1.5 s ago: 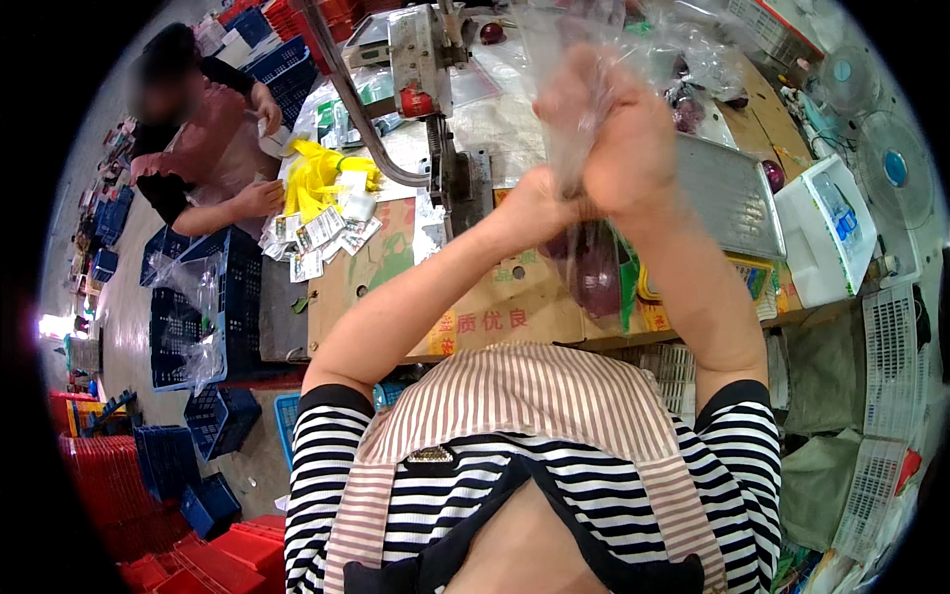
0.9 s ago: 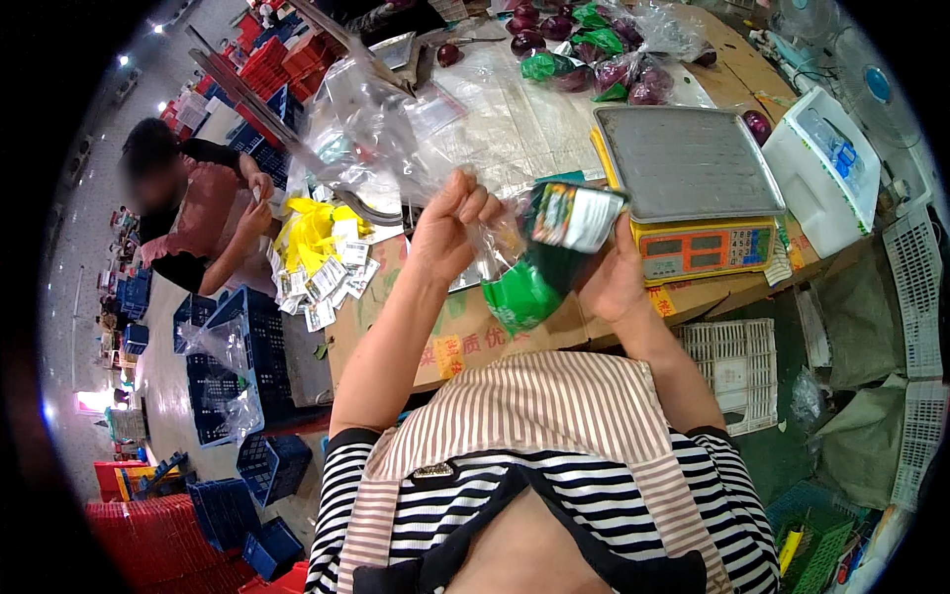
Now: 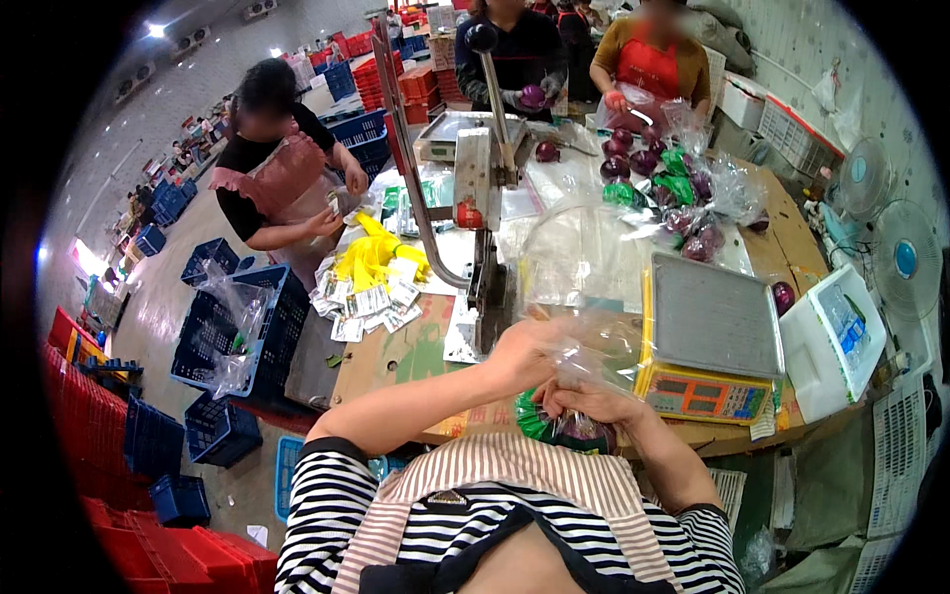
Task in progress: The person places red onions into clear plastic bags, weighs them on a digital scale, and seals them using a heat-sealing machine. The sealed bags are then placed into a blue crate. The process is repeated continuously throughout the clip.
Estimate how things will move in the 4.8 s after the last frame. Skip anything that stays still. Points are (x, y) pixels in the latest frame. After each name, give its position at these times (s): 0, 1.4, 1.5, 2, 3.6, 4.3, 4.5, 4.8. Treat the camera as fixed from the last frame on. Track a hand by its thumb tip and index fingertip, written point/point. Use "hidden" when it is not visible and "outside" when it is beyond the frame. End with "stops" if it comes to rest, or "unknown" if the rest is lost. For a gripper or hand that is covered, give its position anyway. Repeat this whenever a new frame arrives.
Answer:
clear bag of red onions with green label: (572, 413) (560, 411) (550, 417) (567, 408) (536, 323) (535, 331) (529, 323) (528, 327)
metal lever of the sealing machine: (494, 92) (494, 92) (494, 92) (494, 92) (519, 126) (521, 297) (496, 232) (490, 108)
left hand: (574, 356)/(581, 338) (530, 399)/(574, 389) (519, 398)/(542, 385) (553, 375)/(533, 371) (485, 340)/(486, 331) (487, 341)/(484, 339) (483, 334)/(478, 337) (500, 337)/(497, 342)
right hand: (551, 401)/(548, 409) (536, 422)/(521, 407) (531, 405)/(517, 390) (555, 392)/(532, 393) (519, 110)/(549, 115) (515, 357)/(512, 359) (538, 270)/(518, 285) (581, 313)/(583, 305)

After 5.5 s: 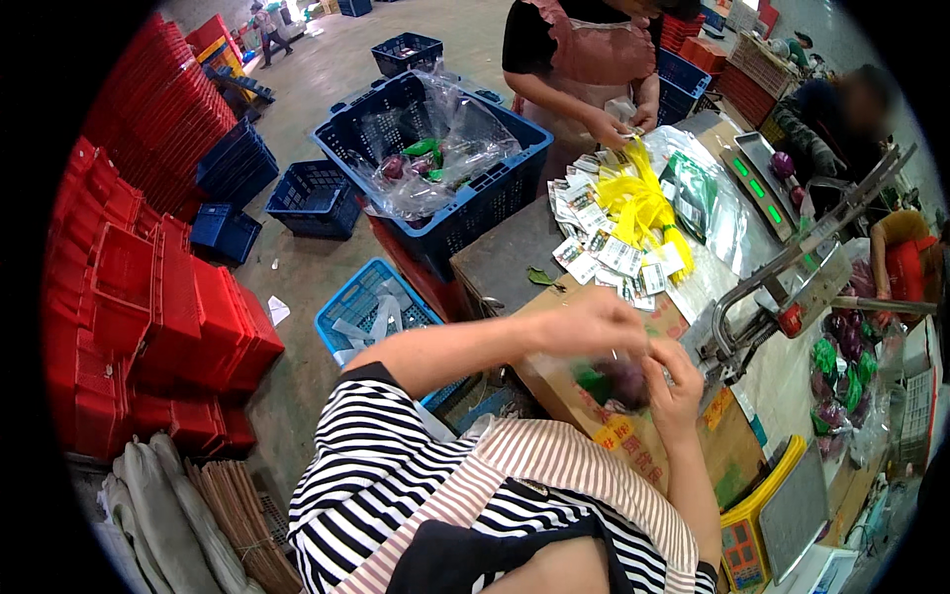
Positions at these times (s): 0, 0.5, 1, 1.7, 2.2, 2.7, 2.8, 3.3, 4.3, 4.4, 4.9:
clear bag of red onions with green label: (613, 379) (429, 129) (443, 150) hidden hidden hidden hidden hidden hidden hidden hidden
clear and green plastic onion wrapper: (827, 422) (827, 422) (827, 422) (827, 422) (827, 422) (822, 422) (821, 426) (807, 435) stops
red onion: hidden hidden hidden (834, 422) (834, 422) (826, 422) (822, 427) (810, 436) stops
left hand: (640, 332)/(627, 342) (399, 100)/(404, 111) (416, 151)/(412, 154) (720, 459)/(732, 462) (809, 405)/(808, 401) (834, 412)/(832, 409) (836, 408)/(832, 406) (811, 428)/(813, 422) (817, 421)/(818, 416) stops
right hand: (646, 360)/(652, 344) (660, 408)/(657, 400) (664, 455)/(663, 447) (706, 498)/(705, 488) (742, 544)/(744, 531) (823, 514)/(820, 506) (834, 480)/(833, 474) (813, 431)/(813, 432) (813, 427)/(811, 431) stops

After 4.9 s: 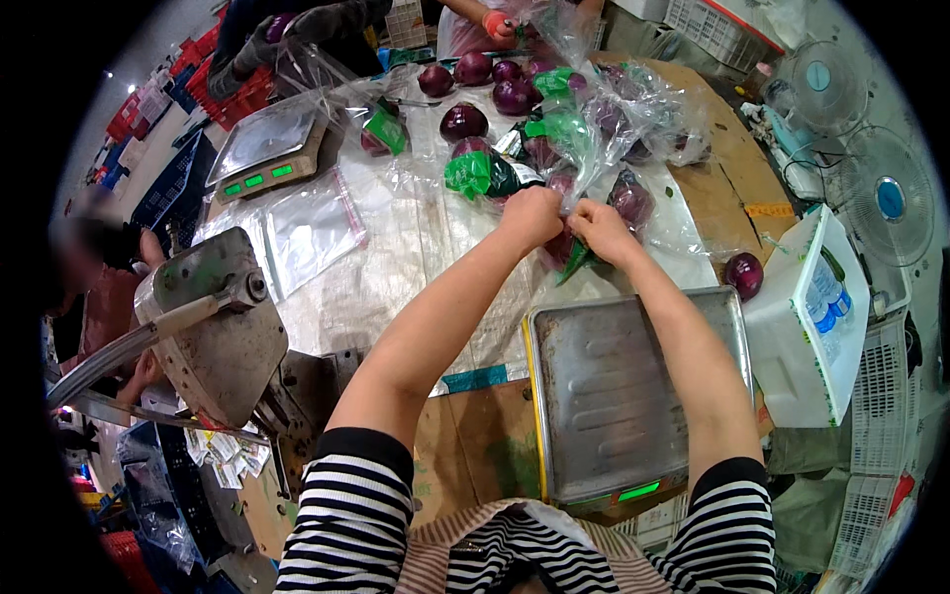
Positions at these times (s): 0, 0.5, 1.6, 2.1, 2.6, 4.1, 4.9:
clear and green plastic onion wrapper: (568, 242) (554, 258) (574, 242) (624, 222) (625, 194) (657, 145) (244, 583)
red onion: (560, 249) (546, 261) (578, 264) (613, 245) hidden (654, 252) (654, 252)
red onion: hidden hidden (553, 218) (597, 206) hidden hidden (636, 222)
left hand: (557, 218)/(551, 210) (528, 191)/(520, 194) (533, 244)/(525, 243) (575, 240)/(557, 231) (608, 189)/(601, 169) (685, 224)/(632, 113) outside/(233, 593)
right hand: (572, 218)/(580, 223) (575, 247)/(583, 248) (592, 198)/(590, 202) (646, 176)/(643, 190) (652, 135)/(637, 135) (656, 216)/(662, 182) (378, 319)/(406, 236)

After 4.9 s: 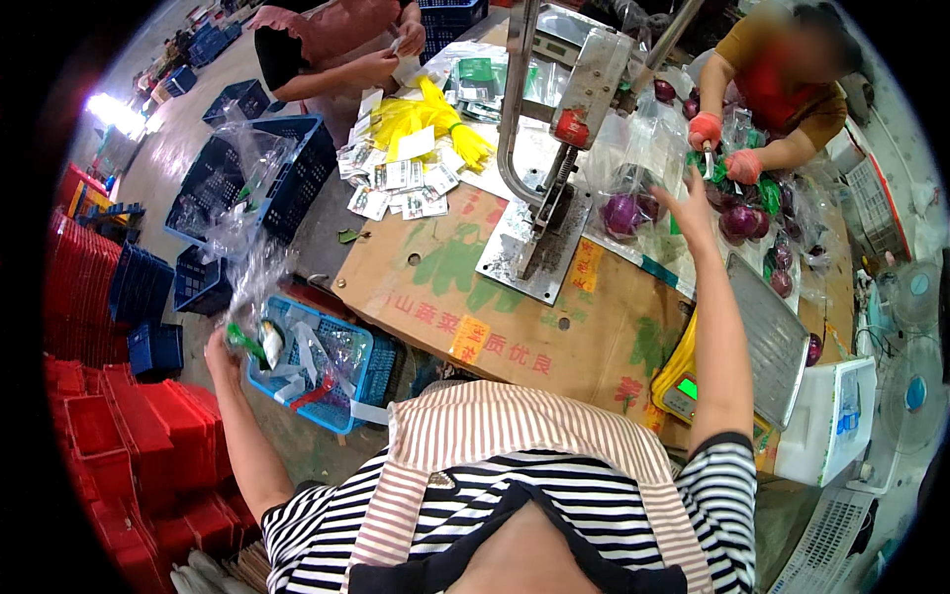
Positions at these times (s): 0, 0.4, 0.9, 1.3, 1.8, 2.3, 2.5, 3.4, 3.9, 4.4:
clear and green plastic onion wrapper: (255, 319) (328, 362) hidden hidden hidden hidden hidden hidden hidden hidden
clear bag with two red onions and green label: (631, 205) (647, 204) (657, 257) (609, 292) (589, 291) (597, 322) (602, 331) (600, 335) (602, 329) (612, 339)
left hand: (226, 324)/(230, 322) (314, 301)/(317, 291) (642, 223)/(639, 223) (639, 229)/(635, 235) (633, 221)/(629, 233) (623, 270)/(630, 248) (602, 316)/(609, 295) (572, 288)/(569, 286) (583, 326)/(574, 317) (593, 329)/(584, 329)
right hand: (655, 189)/(688, 167) (667, 156)/(668, 162) (724, 210)/(716, 210) (743, 292)/(738, 257) (589, 314)/(617, 286) (645, 308)/(649, 303) (654, 310)/(649, 312) (635, 331)/(650, 315) (641, 323)/(623, 316) (622, 342)/(631, 326)

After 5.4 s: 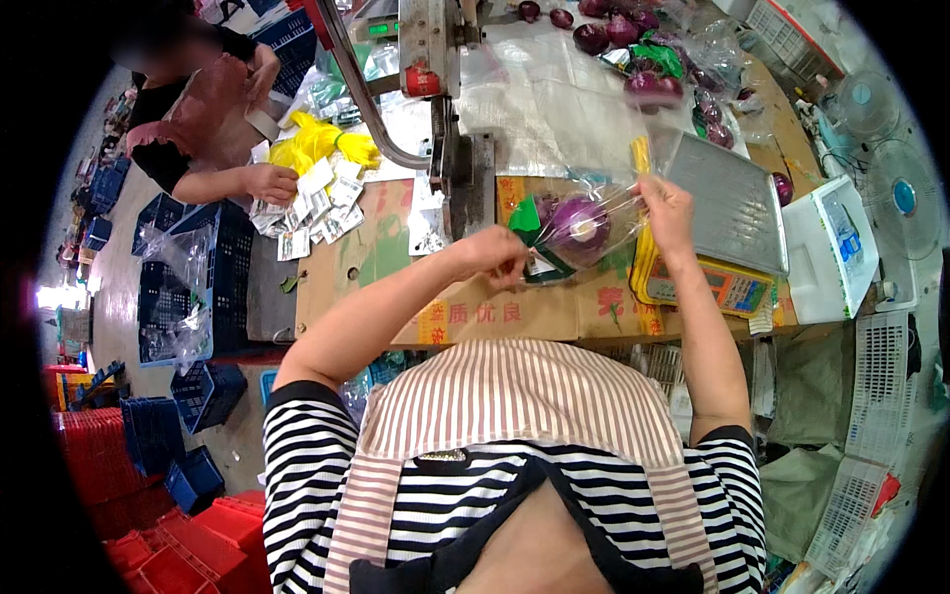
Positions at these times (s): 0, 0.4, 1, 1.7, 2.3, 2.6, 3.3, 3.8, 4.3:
clear bag with two red onions and green label: (567, 232) (581, 242) (570, 217) (569, 224) (549, 267) (538, 292) (525, 308) (525, 311) (542, 261)
left hand: (528, 243)/(520, 253) (598, 150)/(602, 132) (576, 55)/(572, 62) (556, 203)/(534, 136) (620, 188)/(618, 194) (450, 15)/outside (559, 282)/(551, 197) (507, 296)/(531, 280) (541, 220)/(542, 237)
right hand: (640, 179)/(634, 191) (682, 149)/(669, 149) (714, 102)/(695, 95) (584, 156)/(570, 156) (546, 258)/(532, 233) (534, 257)/(530, 284) (511, 308)/(499, 300) (507, 319)/(496, 305) (582, 248)/(559, 240)

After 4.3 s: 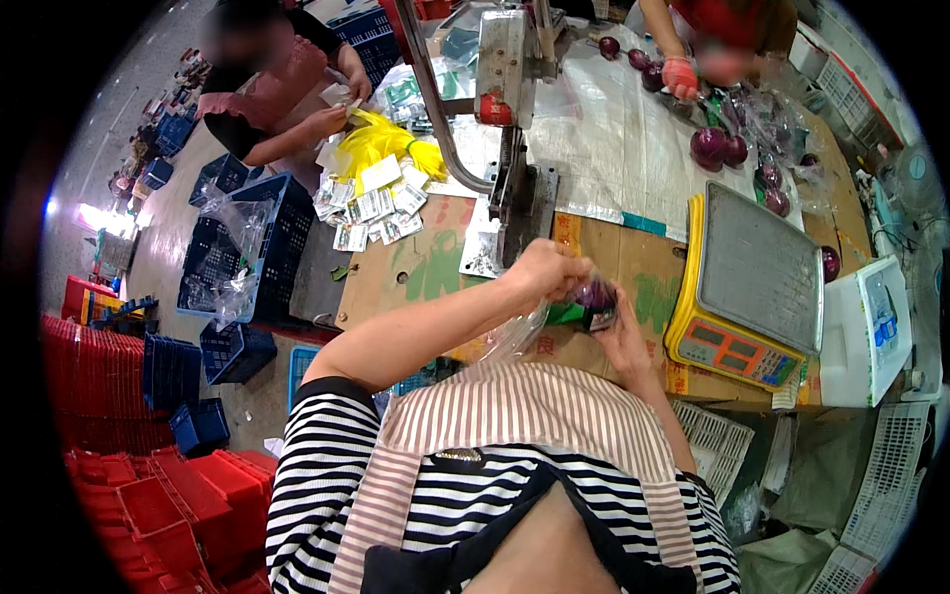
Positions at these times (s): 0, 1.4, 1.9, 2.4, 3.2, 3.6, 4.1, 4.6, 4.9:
metal lever of the sealing machine: (543, 22) (543, 22) (574, 79) (582, 216) hidden hidden (305, 120) hidden hidden
clear bag with two red onions and green label: (582, 301) (562, 238) (556, 237) (563, 242) (524, 285) (450, 337) (327, 285) (300, 274) (301, 283)
left hand: (588, 263)/(585, 279) (503, 228)/(503, 241) (511, 231)/(512, 238) (517, 236)/(516, 241) (528, 295)/(538, 268) (399, 343)/(412, 341) (379, 381)/(387, 382) (309, 327)/(315, 323) (277, 311)/(282, 307)
right hand: (623, 295)/(603, 283) (664, 42)/(678, 25) (606, 135)/(633, 157) (552, 278)/(543, 282) (553, 274)/(536, 255) (461, 293)/(460, 285) (316, 218)/(327, 229) (301, 225)/(304, 228) (293, 225)/(301, 229)

